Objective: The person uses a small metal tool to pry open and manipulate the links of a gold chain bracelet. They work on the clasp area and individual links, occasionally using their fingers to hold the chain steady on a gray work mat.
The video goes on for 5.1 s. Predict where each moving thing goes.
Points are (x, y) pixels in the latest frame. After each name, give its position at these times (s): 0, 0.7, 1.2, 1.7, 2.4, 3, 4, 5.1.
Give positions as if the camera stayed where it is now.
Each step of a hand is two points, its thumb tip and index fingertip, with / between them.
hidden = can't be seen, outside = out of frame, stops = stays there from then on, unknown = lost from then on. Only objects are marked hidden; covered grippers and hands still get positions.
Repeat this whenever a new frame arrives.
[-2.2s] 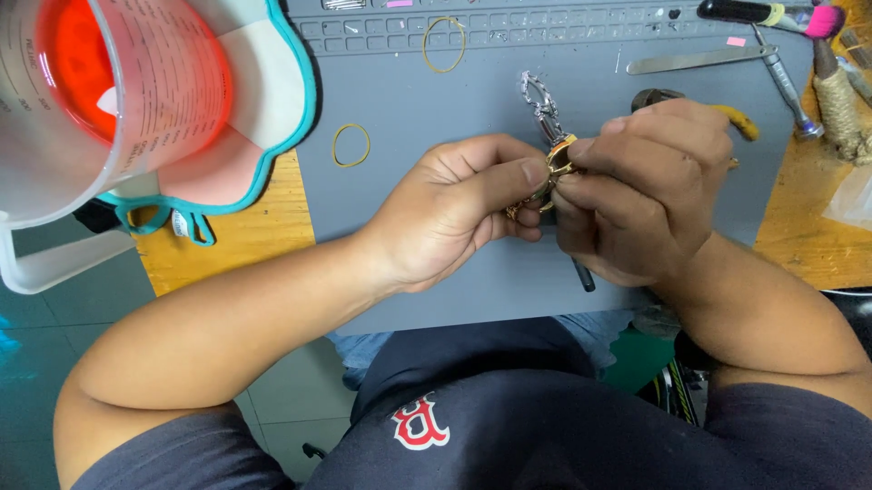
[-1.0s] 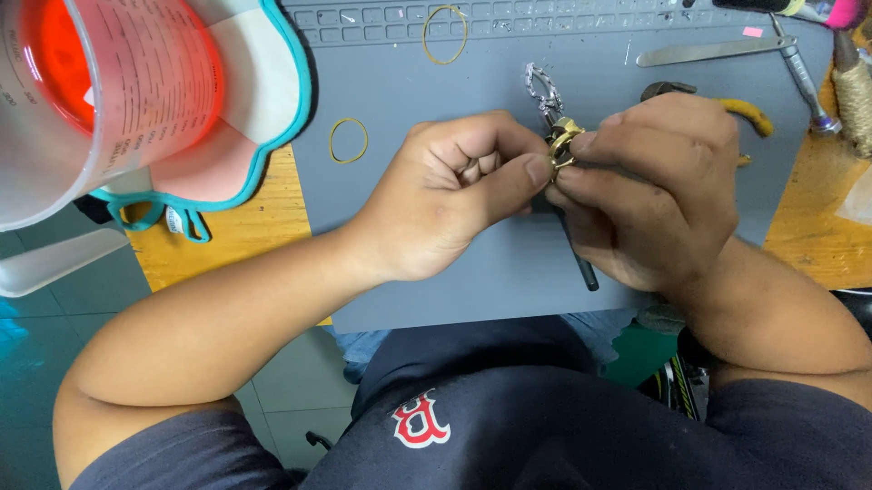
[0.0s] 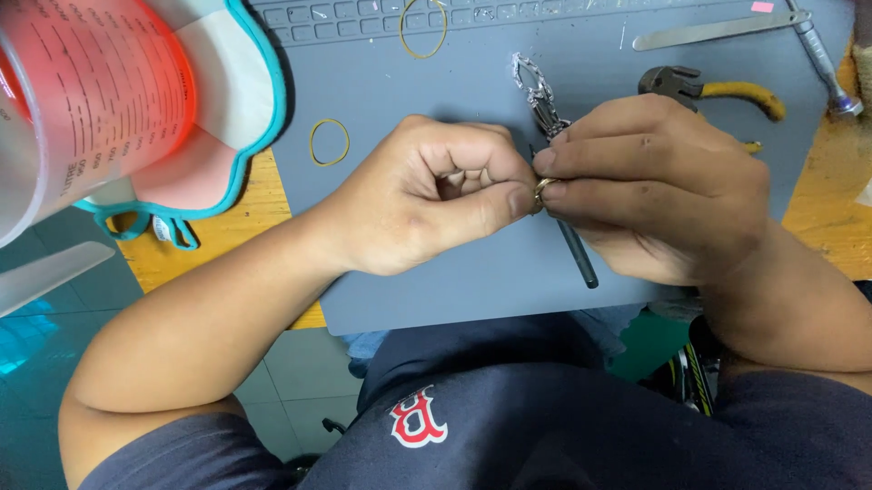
gold chain bracelet watch: (545, 192) (549, 193) (549, 191) (551, 194) (543, 204) (543, 202) (557, 194) (557, 162)
left hand: (530, 198)/(515, 218) (533, 198)/(526, 215) (534, 193)/(531, 212) (536, 199)/(542, 209) (522, 204)/(554, 202) (530, 212)/(553, 209) (536, 209)/(535, 220) (516, 171)/(535, 182)
right hand: (547, 199)/(548, 193) (545, 206)/(546, 196) (534, 200)/(546, 190) (536, 201)/(555, 199) (543, 212)/(555, 200) (548, 219)/(565, 221) (562, 215)/(575, 204) (604, 205)/(670, 209)

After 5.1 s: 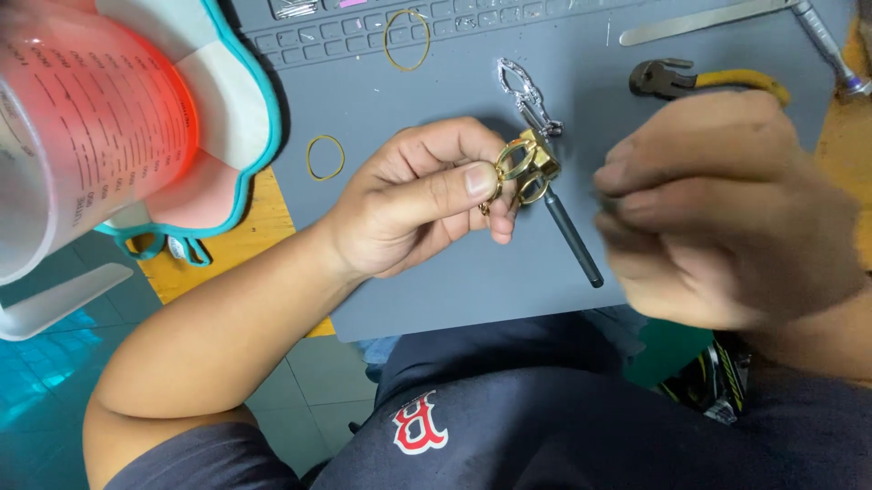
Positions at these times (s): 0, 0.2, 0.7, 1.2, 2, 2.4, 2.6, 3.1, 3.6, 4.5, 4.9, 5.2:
left hand: (485, 179)/(505, 188) (487, 184)/(508, 193) (489, 187)/(504, 193) (488, 184)/(498, 196) (494, 188)/(519, 193) (496, 200)/(521, 204) (495, 199)/(521, 203) (496, 197)/(516, 204) (496, 193)/(522, 197) (501, 198)/(523, 196) (495, 186)/(515, 188) (497, 194)/(521, 187)
right hand: (578, 206)/(636, 208) (535, 206)/(552, 202) (525, 214)/(541, 211) (519, 212)/(542, 208) (516, 222)/(538, 197) (518, 242)/(540, 210) (519, 226)/(541, 204) (529, 226)/(540, 199) (525, 218)/(538, 197) (533, 219)/(530, 187) (531, 208)/(531, 170) (529, 210)/(541, 188)

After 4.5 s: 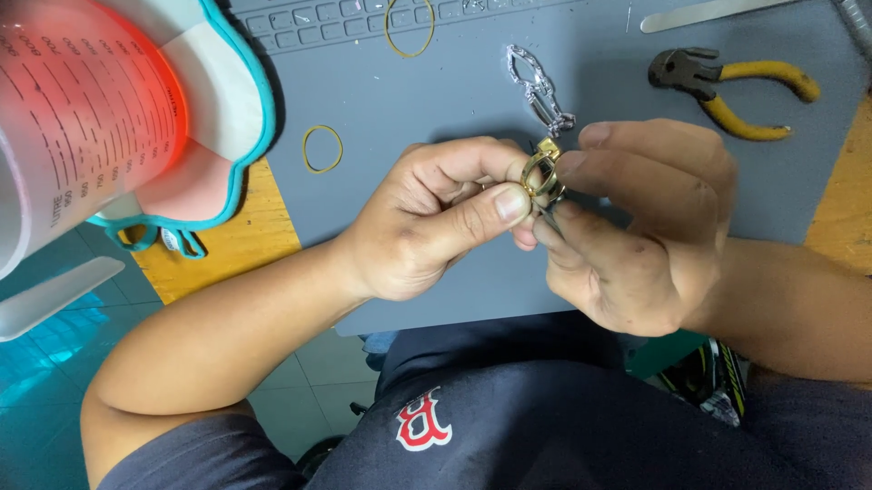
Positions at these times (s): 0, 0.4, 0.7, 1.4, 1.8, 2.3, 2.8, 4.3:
gold chain bracelet watch: (541, 171) (538, 156) (543, 164) (548, 165) (547, 168) (547, 166) (542, 160) (546, 195)
left hand: (517, 203)/(540, 201) (511, 192)/(533, 193) (513, 200)/(539, 192) (519, 207)/(541, 201) (516, 211)/(539, 207) (521, 207)/(539, 195) (517, 200)/(534, 187) (531, 215)/(551, 196)
right hand: (551, 227)/(549, 193) (550, 217)/(551, 174) (548, 218)/(561, 193) (548, 222)/(561, 192) (559, 206)/(563, 190) (550, 216)/(560, 192) (554, 216)/(559, 203) (544, 215)/(567, 205)

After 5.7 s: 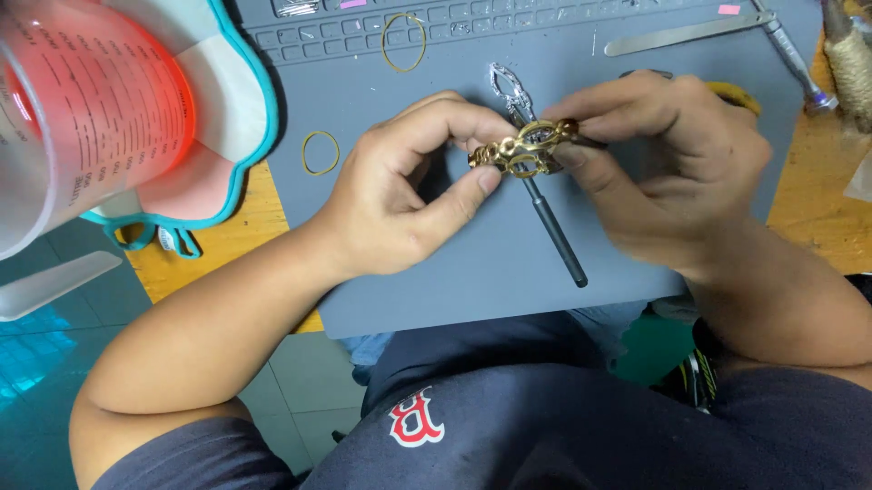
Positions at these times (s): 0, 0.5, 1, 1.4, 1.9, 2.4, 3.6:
gold chain bracelet watch: (526, 147) (530, 156) (512, 194) (525, 167) (513, 132) (520, 146) (523, 147)
small pointed metal tool bit: (589, 142) (590, 138) (540, 182) (545, 180) (578, 179) (539, 182) (539, 183)
left hand: (499, 167)/(513, 139) (485, 164)/(506, 120) (503, 186)/(523, 180) (503, 165)/(516, 186) (492, 157)/(523, 151) (500, 176)/(522, 162) (512, 183)/(530, 175)
right hand: (560, 140)/(596, 131) (566, 145)/(602, 131) (546, 188)/(550, 169) (544, 162)/(570, 144) (602, 177)/(583, 183) (559, 188)/(539, 182) (561, 178)/(538, 192)

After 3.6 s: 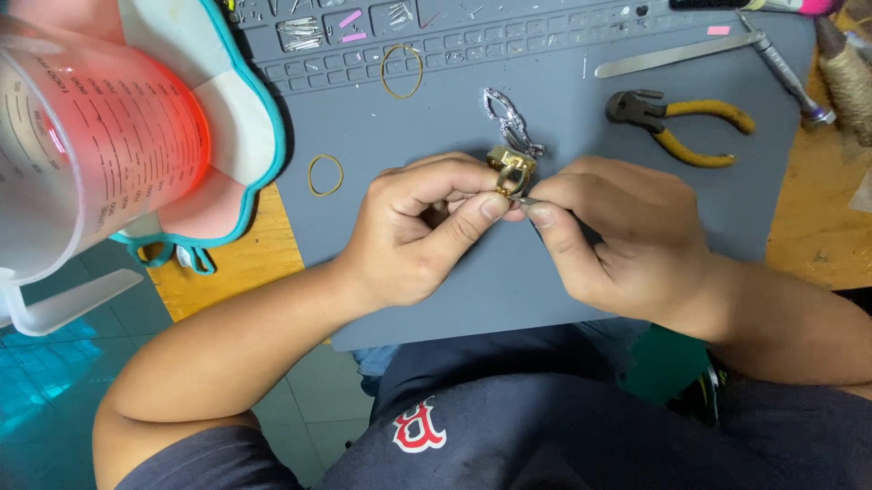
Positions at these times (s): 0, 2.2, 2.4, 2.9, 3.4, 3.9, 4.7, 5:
gold chain bracelet watch: (510, 171) (438, 159) (462, 167) (482, 198) (501, 175) (488, 190) (513, 219) (500, 232)
small pointed metal tool bit: (530, 203) (540, 126) stops
left hand: (500, 205)/(517, 197) (442, 183)/(447, 184) (447, 201)/(465, 192) (444, 210)/(485, 186) (464, 199)/(471, 125) (482, 199)/(484, 169) (491, 226)/(485, 215) (484, 235)/(476, 227)

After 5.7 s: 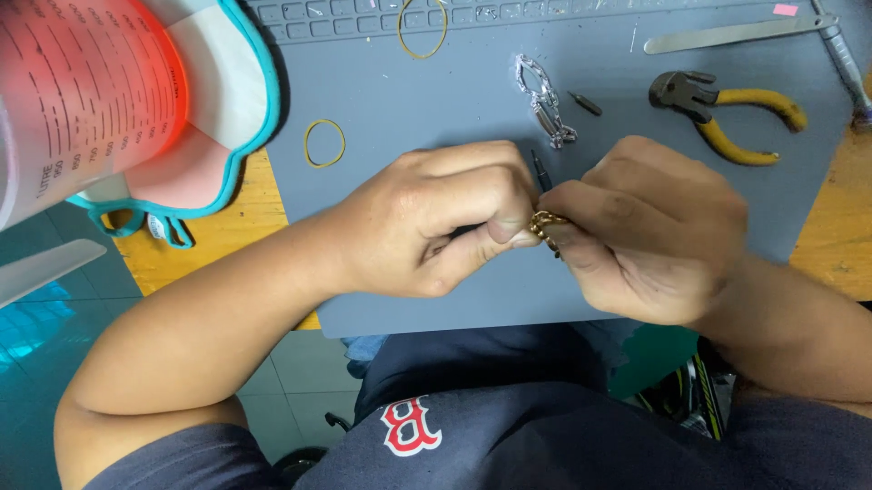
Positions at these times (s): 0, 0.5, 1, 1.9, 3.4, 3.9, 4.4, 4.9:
gold chain bracelet watch: (545, 226) (556, 216) (543, 197) (537, 193) (556, 225) (565, 195) (561, 188) (565, 196)
left hand: (522, 224)/(500, 240) (542, 246)/(536, 195) (511, 207)/(524, 195) (537, 215)/(531, 168) (534, 184)/(548, 170) (540, 193)/(553, 171) (538, 181)/(552, 173) (539, 205)/(551, 178)
right hand: (545, 222)/(543, 215) (560, 191)/(536, 197) (559, 200)/(565, 175) (562, 199)/(564, 173) (549, 210)/(544, 179) (564, 192)/(536, 177) (561, 186)/(546, 191) (565, 188)/(546, 184)

